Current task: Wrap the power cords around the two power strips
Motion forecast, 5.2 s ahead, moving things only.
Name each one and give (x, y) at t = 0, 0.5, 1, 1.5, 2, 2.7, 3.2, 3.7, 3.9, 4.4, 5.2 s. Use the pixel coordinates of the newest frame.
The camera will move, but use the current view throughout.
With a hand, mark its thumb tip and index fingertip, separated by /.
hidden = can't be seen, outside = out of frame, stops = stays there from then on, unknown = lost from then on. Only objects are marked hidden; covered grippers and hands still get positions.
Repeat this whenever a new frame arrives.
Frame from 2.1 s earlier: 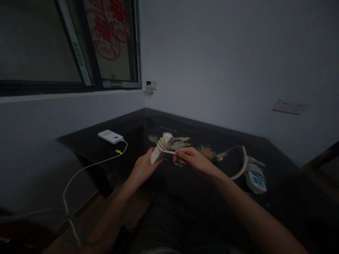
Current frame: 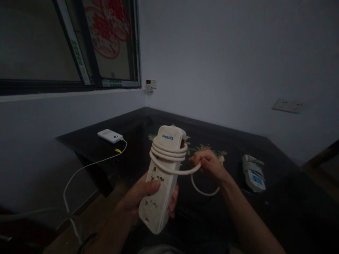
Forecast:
white Philips power strip with cord: (163, 177) (163, 174) (164, 170) (178, 157) (193, 167) (184, 199) (177, 165) (173, 150) (169, 145) (170, 138) (176, 157)
left hand: (159, 183)/(175, 187) (165, 177)/(171, 172) (162, 171)/(176, 173) (173, 165)/(194, 180) (181, 164)/(201, 182) (174, 203)/(188, 201) (173, 171)/(180, 160) (164, 156)/(171, 143) (161, 151)/(165, 138) (164, 148)/(167, 132) (180, 160)/(180, 154)
right hand: (200, 159)/(200, 171) (213, 157)/(214, 166) (198, 148)/(196, 155) (201, 135)/(189, 139) (210, 148)/(200, 154) (188, 174)/(191, 165) (184, 150)/(186, 152) (191, 148)/(193, 152) (188, 151)/(189, 158) (178, 171)/(180, 173) (193, 160)/(191, 161)

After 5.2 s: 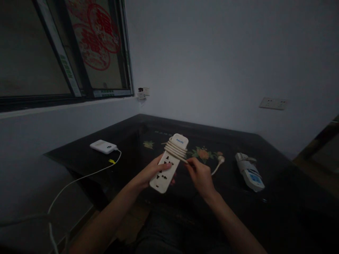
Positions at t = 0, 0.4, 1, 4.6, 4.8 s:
white Philips power strip with cord: (169, 162) (167, 165) (171, 177) (187, 169) (177, 160)
left hand: (173, 165)/(173, 160) (170, 167)/(171, 163) (171, 176)/(179, 177) (185, 181)/(183, 164) (175, 172)/(172, 154)
right hand: (187, 164)/(185, 165) (183, 163)/(182, 167) (203, 171)/(201, 180) (197, 182)/(198, 184) (200, 191)/(197, 201)

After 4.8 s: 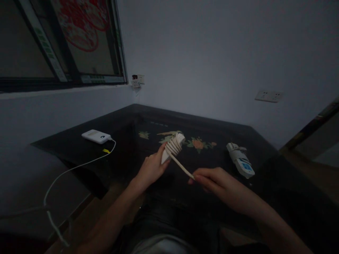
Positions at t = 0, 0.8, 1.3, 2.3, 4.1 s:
white Philips power strip with cord: (172, 149) (169, 155) (173, 162) (175, 171) (198, 223)
left hand: (170, 160)/(167, 143) (171, 159)/(168, 148) (175, 163)/(175, 161) (175, 171)/(178, 170) (191, 242)/(200, 227)
right hand: (193, 177)/(190, 185) (200, 166)/(200, 169) (206, 170)/(202, 173) (203, 177)/(199, 182) unknown

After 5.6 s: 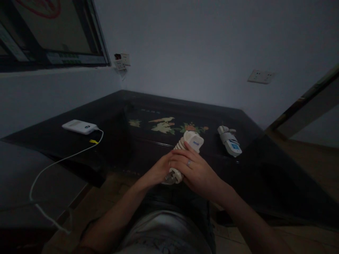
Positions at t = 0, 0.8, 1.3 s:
white Philips power strip with cord: (183, 155) (184, 155) (187, 161)
right hand: (178, 168)/(169, 168) (191, 183)/(185, 181) (193, 182)/(188, 164)

